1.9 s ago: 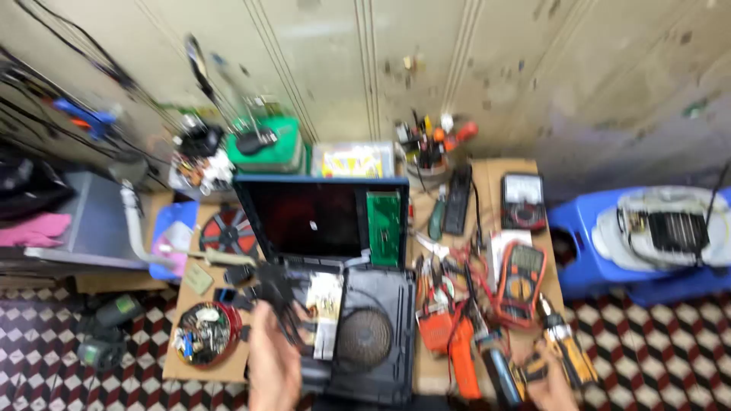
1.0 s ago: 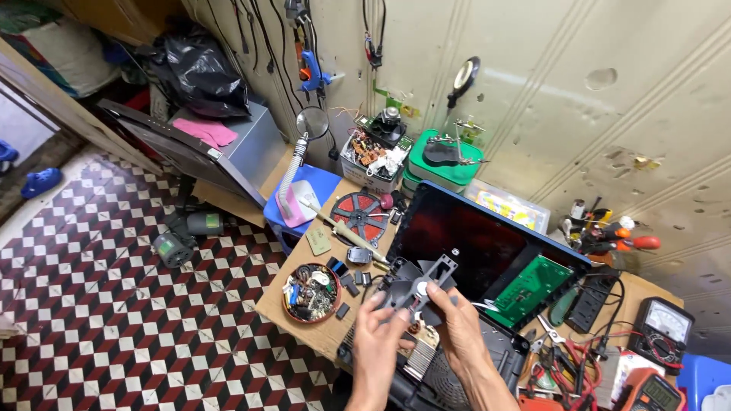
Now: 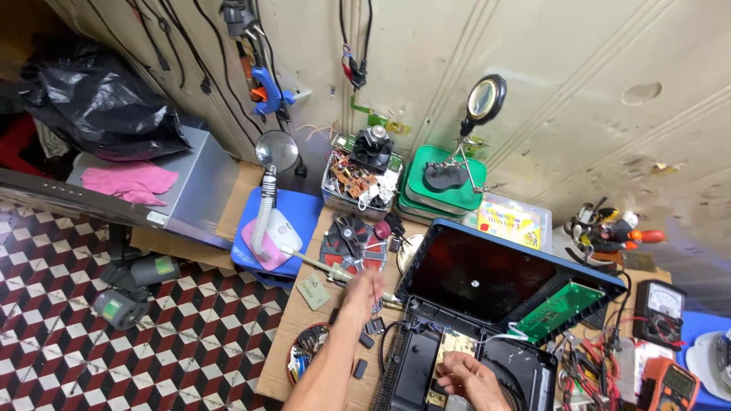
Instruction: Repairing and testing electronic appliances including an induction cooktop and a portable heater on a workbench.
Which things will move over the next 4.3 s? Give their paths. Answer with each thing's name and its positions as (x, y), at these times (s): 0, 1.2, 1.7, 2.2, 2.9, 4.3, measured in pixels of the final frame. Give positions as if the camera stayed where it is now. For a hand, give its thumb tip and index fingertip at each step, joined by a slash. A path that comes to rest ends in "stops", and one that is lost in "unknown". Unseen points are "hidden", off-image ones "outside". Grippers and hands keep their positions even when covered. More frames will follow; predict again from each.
black induction cooktop: (485, 337) (485, 337) (482, 328) (476, 374) (460, 366) (442, 392)
left hand: (372, 269)/(378, 272) (434, 363)/(433, 336) (420, 367)/(418, 345) (377, 328)/(390, 323) (392, 352)/(383, 338) (381, 390)/(371, 373)
right hand: (448, 357)/(443, 360) (520, 299)/(535, 276) (539, 274)/(543, 256) (540, 386)/(544, 375) outside outside

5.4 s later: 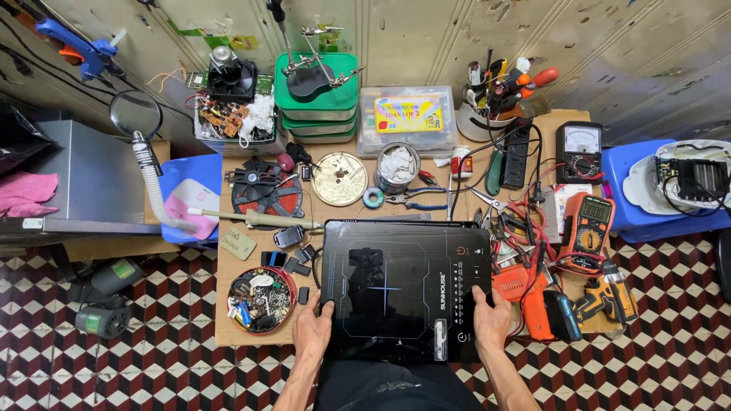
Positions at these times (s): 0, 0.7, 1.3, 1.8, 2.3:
left hand: (330, 301)/(321, 288) (334, 298)/(317, 287) (326, 280)/(316, 271) (326, 282)/(317, 271) (323, 289)/(318, 280)
right hand: (476, 287)/(495, 292) (478, 287)/(492, 285) (478, 288)/(495, 290) (473, 288)/(487, 284) (474, 289)/(478, 285)

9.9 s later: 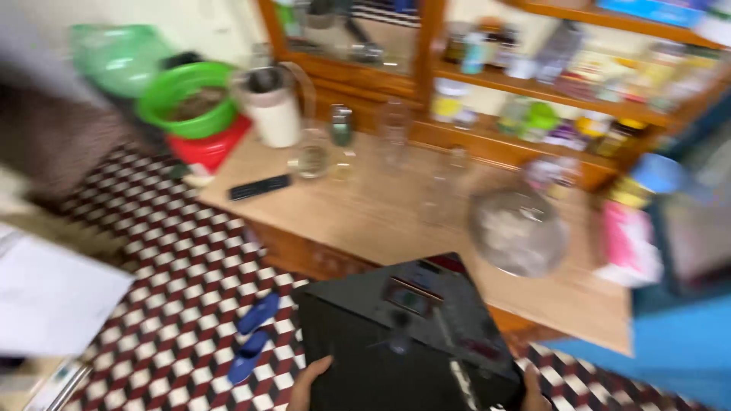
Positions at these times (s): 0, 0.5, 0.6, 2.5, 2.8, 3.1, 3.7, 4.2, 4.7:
black induction cooktop: (405, 348) (333, 271) (333, 272) hidden hidden (325, 257) (314, 181) (304, 178) (298, 178)
small glass of yellow tea: (343, 167) (343, 167) (343, 167) (344, 164) (356, 156) (365, 139) stops
black remote control: (259, 187) (259, 187) (259, 187) (259, 187) (259, 187) (259, 187) (239, 164) (291, 164) (398, 209)

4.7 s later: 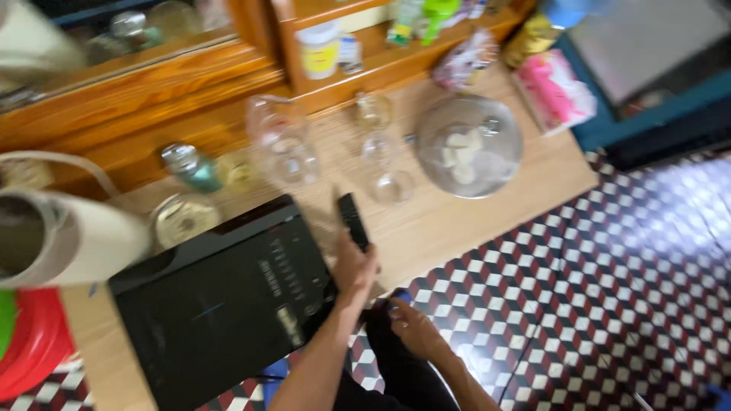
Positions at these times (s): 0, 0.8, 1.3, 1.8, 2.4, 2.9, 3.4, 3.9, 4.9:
black remote control: (355, 226) (545, 230) (521, 138) hidden hidden hidden hidden hidden hidden
left hand: (374, 246)/(343, 230) (545, 250)/(504, 216) (537, 195)/(515, 193) unknown
right hand: (398, 324)/(396, 300) (500, 311)/(495, 304) (549, 297)/(540, 295) (709, 315)/(700, 311) outside outside outside outside outside

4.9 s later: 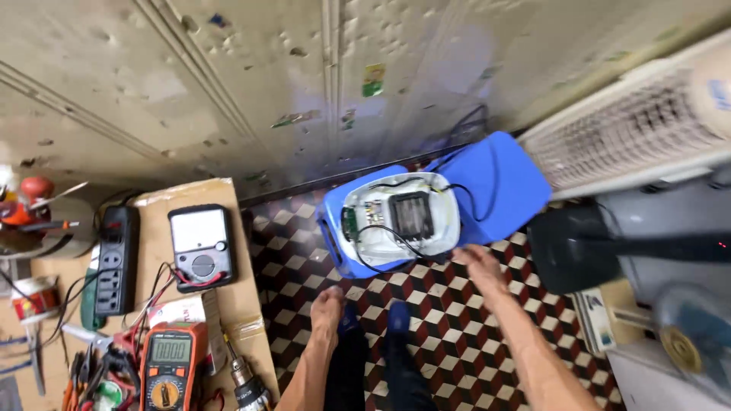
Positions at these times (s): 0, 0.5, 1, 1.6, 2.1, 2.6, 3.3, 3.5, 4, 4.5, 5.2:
open white heater body with circuit board: (400, 219) (401, 220) (438, 247) (472, 263) hidden hidden outside outside outside outside outside
white heater cover with grille: hidden hidden (384, 213) (330, 240) outside outside outside outside outside outside outside
black heater power cord: (440, 177) (440, 177) (473, 196) (521, 239) hidden hidden outside outside outside outside outside
left hand: (337, 290)/(343, 292) (343, 244)/(335, 246) (351, 237)/(356, 242) (277, 297)/(287, 291) outside outside outside outside outside outside outside
right hand: (454, 253)/(463, 246) (443, 228)/(442, 223) (484, 259)/(483, 257) (528, 282)/(525, 262) unknown

